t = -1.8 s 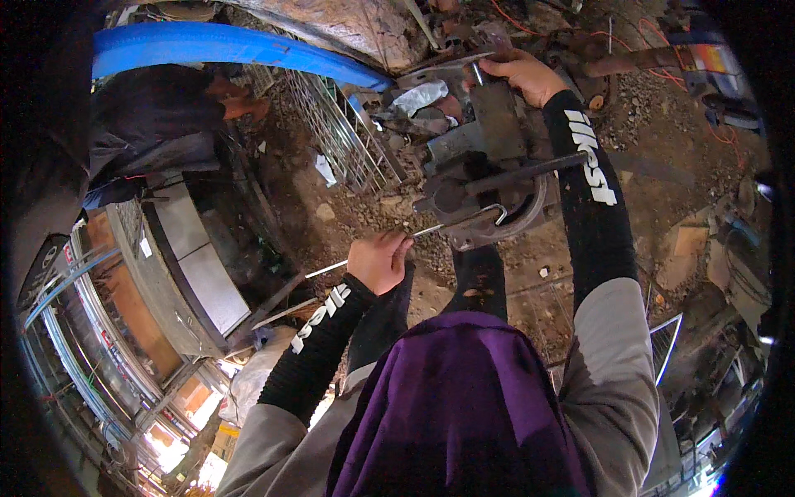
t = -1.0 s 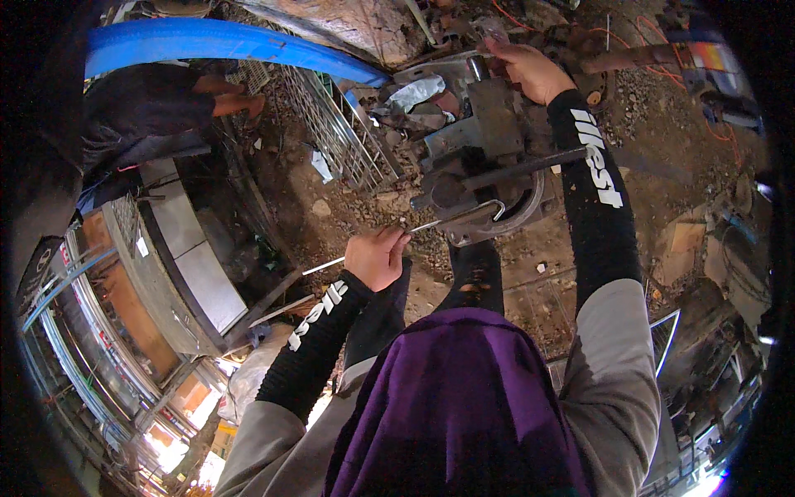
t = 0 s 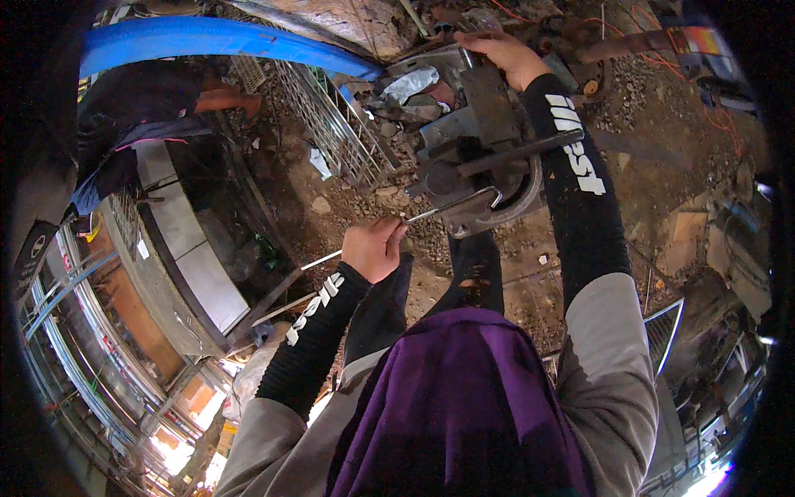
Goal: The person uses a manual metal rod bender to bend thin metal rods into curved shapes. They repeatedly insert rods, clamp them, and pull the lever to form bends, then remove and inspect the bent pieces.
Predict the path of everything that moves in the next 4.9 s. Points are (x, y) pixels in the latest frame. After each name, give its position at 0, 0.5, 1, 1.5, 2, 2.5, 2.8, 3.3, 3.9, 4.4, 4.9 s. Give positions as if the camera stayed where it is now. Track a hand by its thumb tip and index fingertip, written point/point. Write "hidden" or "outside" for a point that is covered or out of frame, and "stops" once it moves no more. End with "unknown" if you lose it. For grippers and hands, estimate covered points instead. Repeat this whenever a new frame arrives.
short dark round clamp handle: (520, 152) (520, 152) (516, 149) (504, 168) (517, 185) (518, 182) (518, 182) (518, 182) (487, 221) (514, 172) (522, 150)
right hand: (459, 48)/(455, 45) (461, 48)/(458, 42) (618, 121)/(586, 97) (607, 137)/(592, 156) (603, 162)/(592, 172) (598, 130)/(588, 135) (602, 98)/(590, 89) (494, 149)/(496, 130) (512, 264)/(519, 239) (567, 188)/(555, 164) (562, 128)/(557, 110)

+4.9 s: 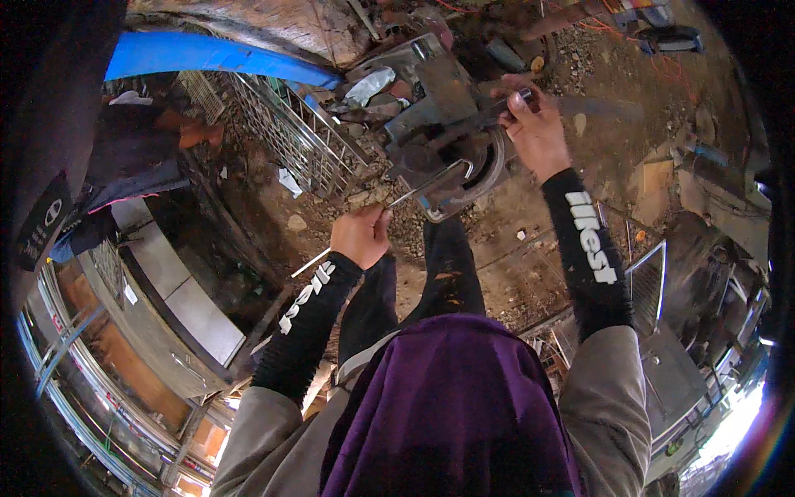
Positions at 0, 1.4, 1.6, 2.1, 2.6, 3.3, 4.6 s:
thin metal rod with hooked end: (384, 210) (371, 217) (370, 213) (371, 213) (371, 214) (400, 198) (400, 198)
long flat steel bending lever: (574, 106) (574, 106) (574, 106) (574, 106) (574, 106) (574, 106) (557, 106)
left hand: (385, 215)/(377, 219) (336, 231)/(326, 235) (339, 226)/(332, 231) (339, 227)/(328, 238) (340, 233)/(333, 240) (361, 89)/(360, 96) (405, 47)/(388, 52)
right hand: (510, 94)/(503, 81) (449, 161)/(444, 179) (451, 156)/(445, 173) (453, 158)/(443, 171) (460, 160)/(453, 162) (483, 161)/(485, 164) (561, 101)/(568, 99)

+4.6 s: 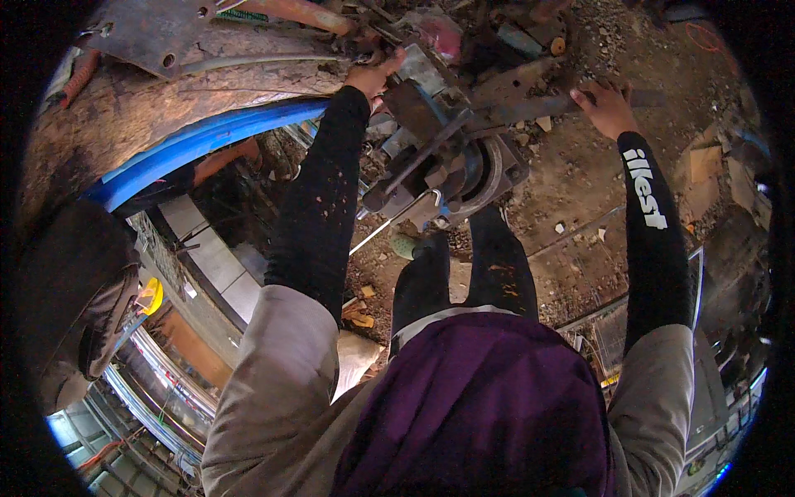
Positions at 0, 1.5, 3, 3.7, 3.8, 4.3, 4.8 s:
long flat steel bending lever: (562, 104) (559, 108) (561, 204) (560, 262) stops
left hand: (391, 61)/(382, 66) (395, 72)/(381, 75) (404, 123)/(391, 128) (390, 145)/(383, 150) stops
right hand: (575, 93)/(587, 89) (576, 104)/(592, 86) (585, 209)/(605, 193) (474, 48)/(464, 54) (465, 47)/(461, 52) (443, 53)/(461, 61) (440, 56)/(467, 56)

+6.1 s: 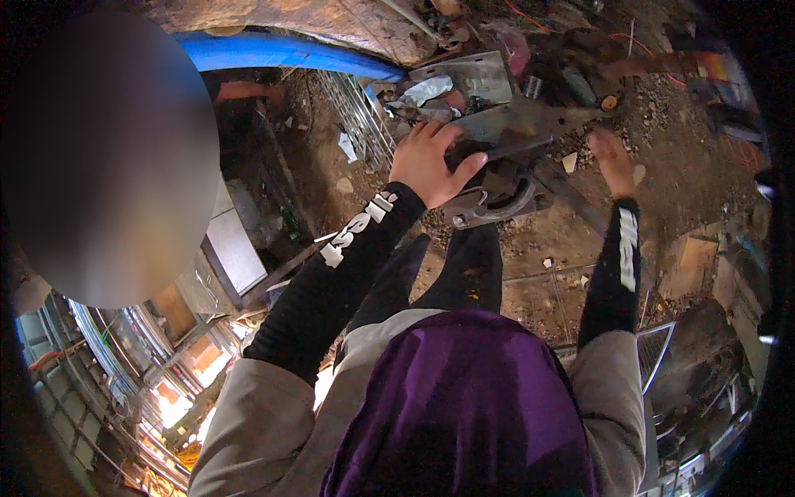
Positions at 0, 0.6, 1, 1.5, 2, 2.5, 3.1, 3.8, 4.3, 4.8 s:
long flat steel bending lever: (580, 205) (576, 214) (576, 222) (574, 234) (565, 247) (559, 253) (551, 257) (538, 262) (534, 263) (530, 262)
left hand: (478, 156)/(455, 133) (490, 151)/(460, 124) (489, 133)/(448, 112) (495, 123)/(462, 91) (500, 123)/(466, 85) (504, 123)/(471, 81) (507, 123)/(474, 76) (511, 118)/(481, 70) (511, 123)/(480, 77) (509, 103)/(481, 71)
right hand: (584, 144)/(593, 133) (588, 258)/(607, 250) (598, 280)/(609, 274) (586, 291)/(596, 289) (571, 303)/(581, 297) (562, 307)/(569, 304) (550, 313)/(559, 310) (532, 313)/(539, 314) (524, 314)/(533, 315) (517, 316)/(529, 315)

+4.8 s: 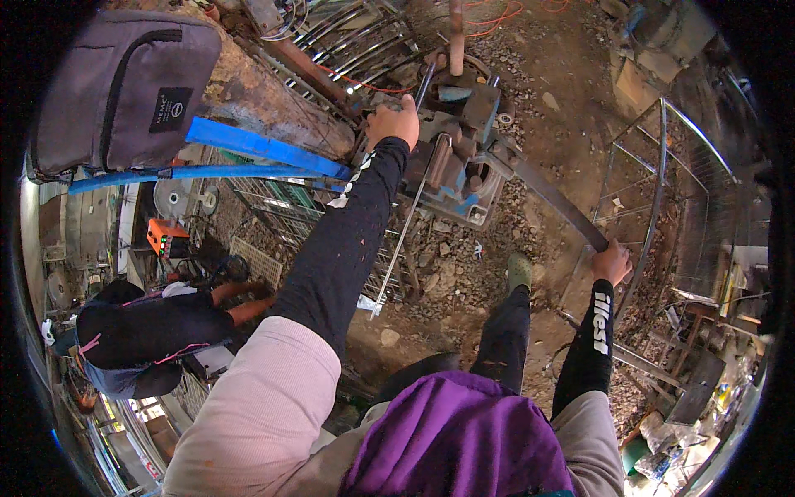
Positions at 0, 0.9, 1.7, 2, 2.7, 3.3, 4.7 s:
long flat steel bending lever: (560, 204) (557, 215) (554, 218) (558, 221) (552, 220) (554, 219) (542, 238)
left hand: (409, 96)/(383, 108) (398, 92)/(383, 109) (402, 93)/(386, 109) (419, 100)/(385, 110) (423, 92)/(392, 109) (427, 92)/(398, 108) (410, 105)/(393, 121)
right hand: (605, 253)/(610, 241) (596, 271)/(603, 259) (584, 276)/(595, 273) (588, 270)/(597, 269) (587, 277)/(592, 272) (589, 277)/(593, 274) (573, 299)/(581, 294)

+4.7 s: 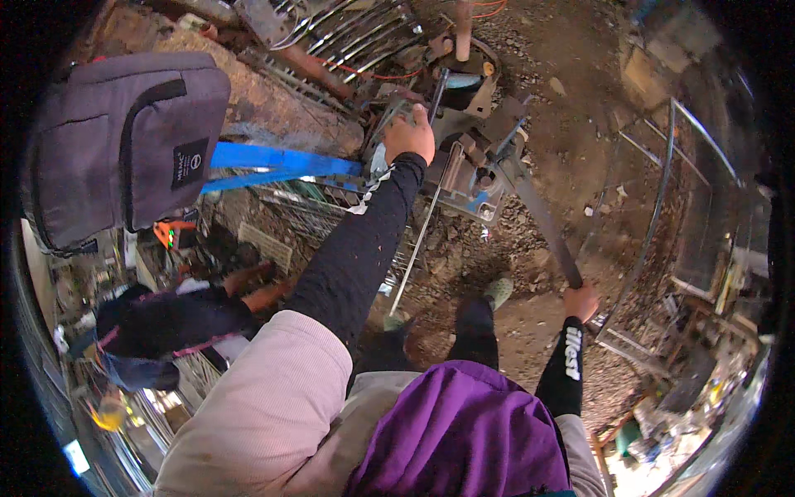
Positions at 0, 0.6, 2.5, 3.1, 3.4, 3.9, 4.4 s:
long flat steel bending lever: (548, 229) (574, 180) (558, 221) (552, 220) (548, 223) (544, 226) (562, 172)
left hand: (422, 105)/(404, 118) (415, 116)/(404, 128) (442, 100)/(406, 110) (440, 93)/(406, 105) (440, 92)/(407, 104) (440, 102)/(403, 112) (405, 117)/(393, 130)
right hand: (575, 289)/(583, 285) (620, 208)/(626, 197) (579, 277)/(589, 272) (567, 282)/(580, 277) (564, 286)/(577, 280) (564, 285)/(573, 283) (607, 194)/(612, 182)

